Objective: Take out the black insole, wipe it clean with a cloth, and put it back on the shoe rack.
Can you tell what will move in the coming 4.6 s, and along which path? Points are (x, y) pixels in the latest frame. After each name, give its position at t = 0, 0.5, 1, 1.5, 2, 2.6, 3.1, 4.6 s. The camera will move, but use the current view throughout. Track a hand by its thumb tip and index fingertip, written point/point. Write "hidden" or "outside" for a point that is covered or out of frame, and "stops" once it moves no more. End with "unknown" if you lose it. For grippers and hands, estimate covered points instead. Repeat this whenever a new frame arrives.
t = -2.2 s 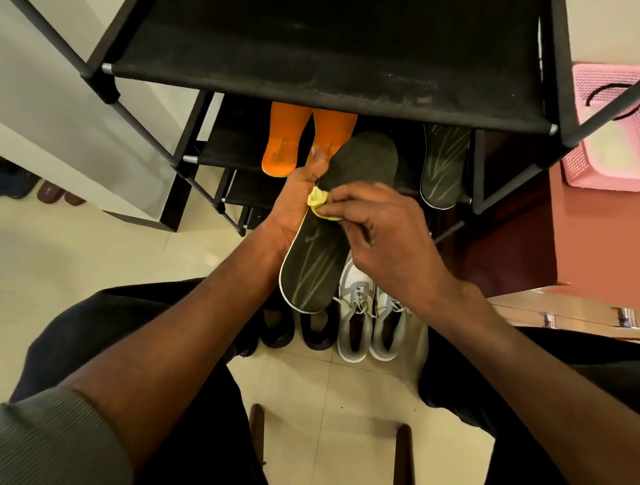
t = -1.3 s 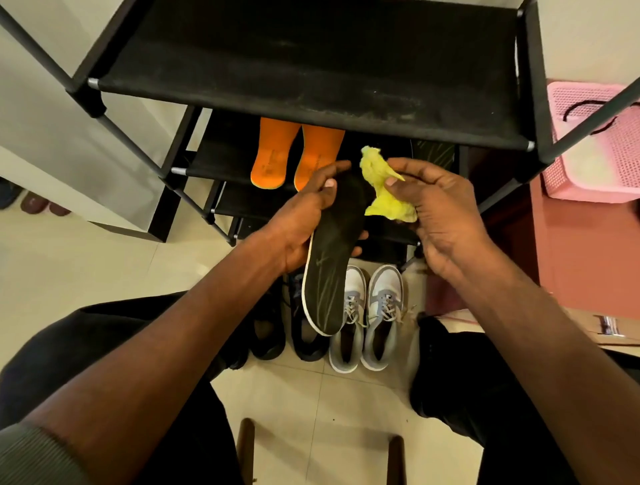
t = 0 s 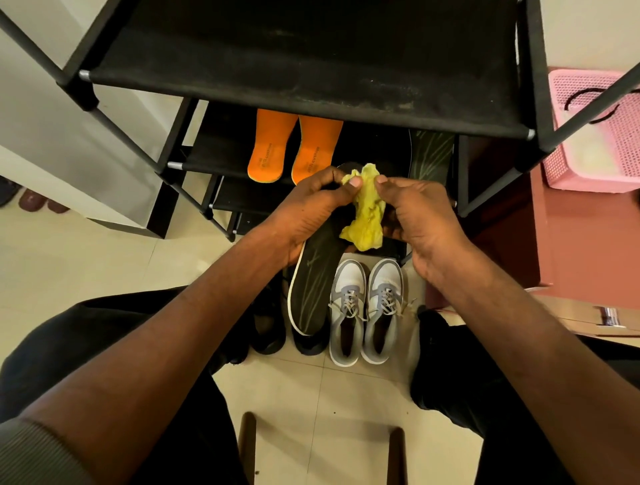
black insole: (322, 250) (323, 250) (323, 250) (323, 257) (323, 255) (329, 251) (333, 251) (337, 240)
yellow cloth: (366, 208) (371, 207) (371, 203) (372, 204) (370, 206) (371, 212) (374, 209) (389, 181)
left hand: (360, 179)/(356, 194) (369, 171)/(365, 192) (356, 186)/(358, 201) (371, 196)/(366, 194) (364, 199)/(360, 203) (362, 193)/(360, 198) (362, 194)/(363, 201) (359, 179)/(361, 177)
right hand: (376, 177)/(366, 184) (382, 171)/(368, 190) (372, 177)/(371, 183) (383, 184)/(378, 187) (388, 190)/(382, 189) (380, 187)/(369, 190) (380, 191)/(371, 188) (390, 166)/(394, 165)

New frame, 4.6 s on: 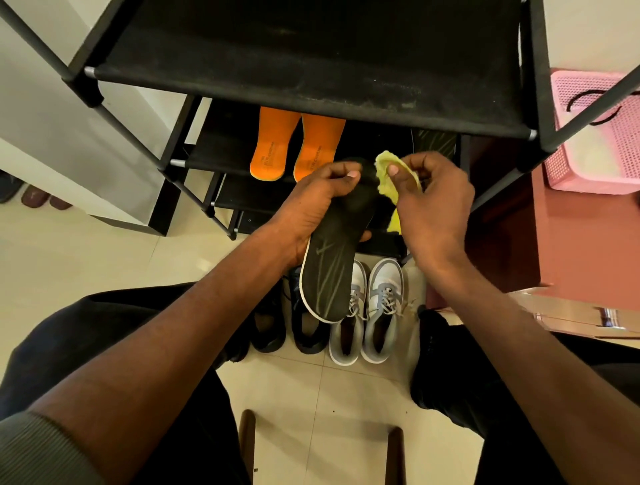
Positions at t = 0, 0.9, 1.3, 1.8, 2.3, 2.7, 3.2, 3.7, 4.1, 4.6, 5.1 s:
black insole: (339, 238) (341, 209) (347, 203) (351, 199) (350, 207) (362, 201) (359, 208) (359, 207) (363, 210) (365, 206) (367, 204)
yellow cloth: (391, 180) (346, 183) (355, 179) (346, 193) (392, 198) (389, 212) (405, 175) (365, 204) (371, 209) (368, 204) (351, 213)
left hand: (361, 178)/(363, 175) (334, 167)/(356, 178) (350, 167)/(376, 188) (343, 170)/(364, 182) (360, 174)/(377, 194) (377, 216)/(377, 211) (355, 175)/(389, 193) (356, 174)/(384, 191) (360, 182)/(386, 209) (362, 182)/(385, 205) (354, 184)/(373, 209)
right hand: (393, 165)/(397, 164) (381, 219)/(359, 175) (388, 210)/(363, 171) (382, 219)/(350, 182) (400, 209)/(399, 190) (387, 199)/(385, 199) (402, 181)/(404, 167) (369, 208)/(366, 197) (366, 210)/(364, 200) (361, 204)/(355, 193) (340, 214)/(332, 202)

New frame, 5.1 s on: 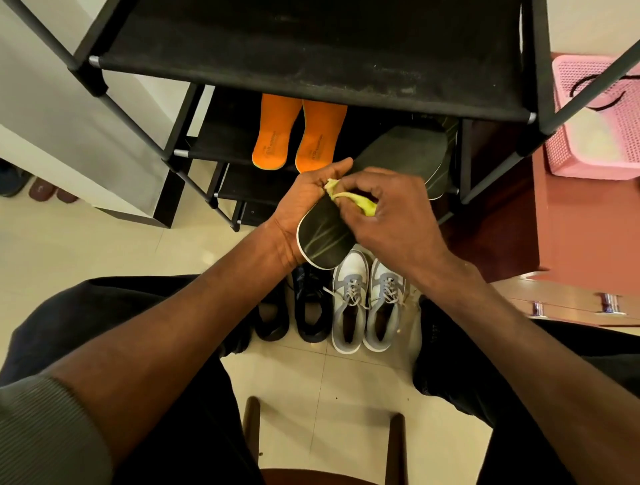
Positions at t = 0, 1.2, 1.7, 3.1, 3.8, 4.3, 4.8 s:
black insole: (367, 188) (370, 184) (367, 179) (341, 189) (378, 167) (372, 168) (373, 172)
yellow cloth: (351, 198) (341, 205) (348, 199) (308, 240) (347, 194) (339, 212) (348, 215)
left hand: (355, 170)/(372, 193) (352, 171)/(368, 192) (351, 169)/(369, 188) (319, 188)/(326, 201) (348, 170)/(375, 185) stops
right hand: (340, 198)/(333, 187) (337, 209)/(333, 197) (343, 204)/(339, 192) (301, 243)/(296, 232) (338, 196)/(332, 184) (327, 218)/(320, 206) (343, 217)/(334, 205)

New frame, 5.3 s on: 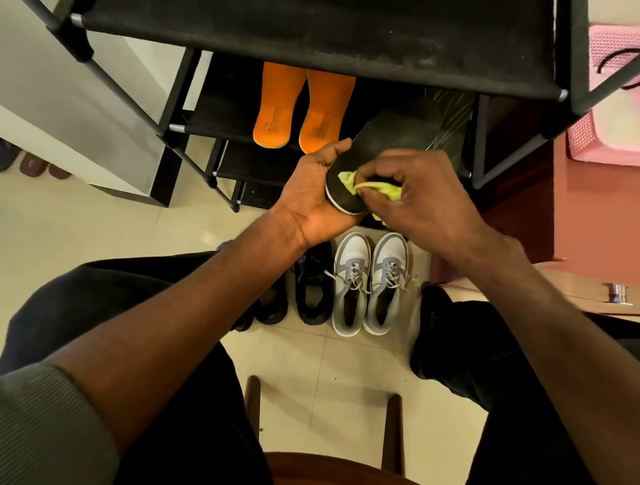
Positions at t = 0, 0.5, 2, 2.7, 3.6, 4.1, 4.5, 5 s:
black insole: (383, 146) (381, 154) (377, 154) (378, 152) (380, 162) (370, 157) (370, 171) (364, 181)
yellow cloth: (369, 186) (360, 202) (351, 190) (341, 190) (404, 153) (343, 200) (422, 154) (396, 162)
left hand: (357, 148)/(384, 155) (359, 152)/(384, 163) (348, 149)/(378, 162) (349, 146)/(380, 169) (359, 150)/(395, 163) (341, 149)/(372, 155) (350, 157)/(377, 147) (358, 151)/(384, 165)
right hand: (362, 189)/(353, 179) (346, 203)/(337, 193) (337, 193)/(330, 179) (331, 194)/(324, 182) (396, 155)/(391, 143) (332, 205)/(327, 194) (418, 152)/(411, 141) (395, 164)/(390, 152)

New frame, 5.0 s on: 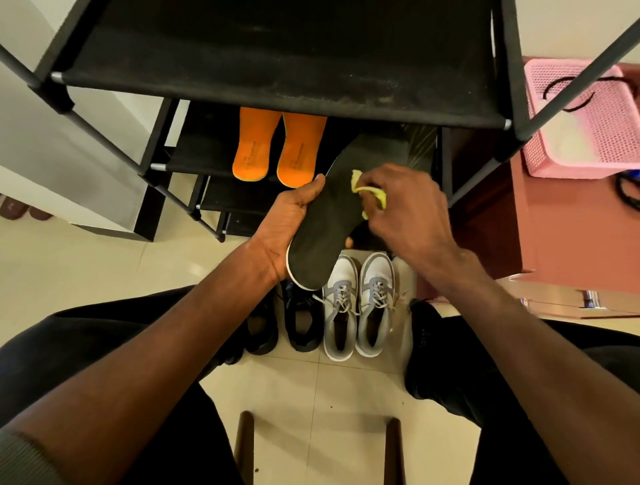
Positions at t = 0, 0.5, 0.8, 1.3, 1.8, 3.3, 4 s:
black insole: (338, 208) (334, 191) (329, 208) (327, 195) (346, 224) (303, 201) (372, 179)
yellow cloth: (367, 189) (317, 216) (340, 200) (301, 243) (394, 168) (373, 226) (390, 213)
left hand: (329, 181)/(355, 192) (320, 179)/(344, 194) (323, 181)/(349, 194) (312, 182)/(334, 184) (335, 196)/(363, 193) (311, 178)/(321, 180) (341, 219)/(347, 226)
right hand: (365, 191)/(360, 180) (304, 222)/(300, 208) (332, 203)/(328, 188) (293, 240)/(287, 231) (393, 168)/(387, 158) (356, 206)/(361, 199) (369, 192)/(377, 196)

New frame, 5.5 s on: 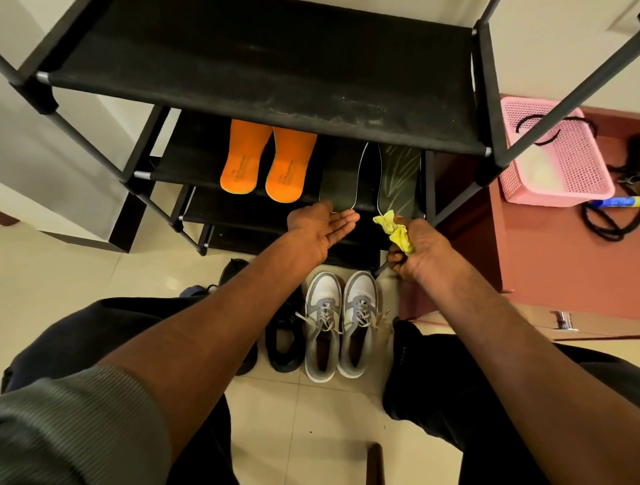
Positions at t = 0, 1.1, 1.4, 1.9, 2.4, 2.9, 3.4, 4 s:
black insole: (342, 175) (355, 152) stops
black insole: (399, 178) (311, 200) (340, 226) (332, 226) (332, 239) stops
yellow cloth: (395, 231) (367, 264) (365, 212) (350, 210) (383, 198) (382, 197) (377, 195) (372, 207)
left hand: (329, 208)/(342, 214) (318, 201)/(322, 194) (354, 177)/(360, 173) (334, 189)/(361, 208) (347, 186)/(367, 226) (349, 186)/(371, 224) (346, 183)/(376, 215) (345, 187)/(371, 221)
right hand: (390, 221)/(386, 225) (354, 243)/(354, 233) (362, 209)/(366, 197) (338, 218)/(351, 196) (386, 207)/(388, 174) (374, 203)/(384, 179) (374, 213)/(371, 182) (381, 196)/(371, 192)

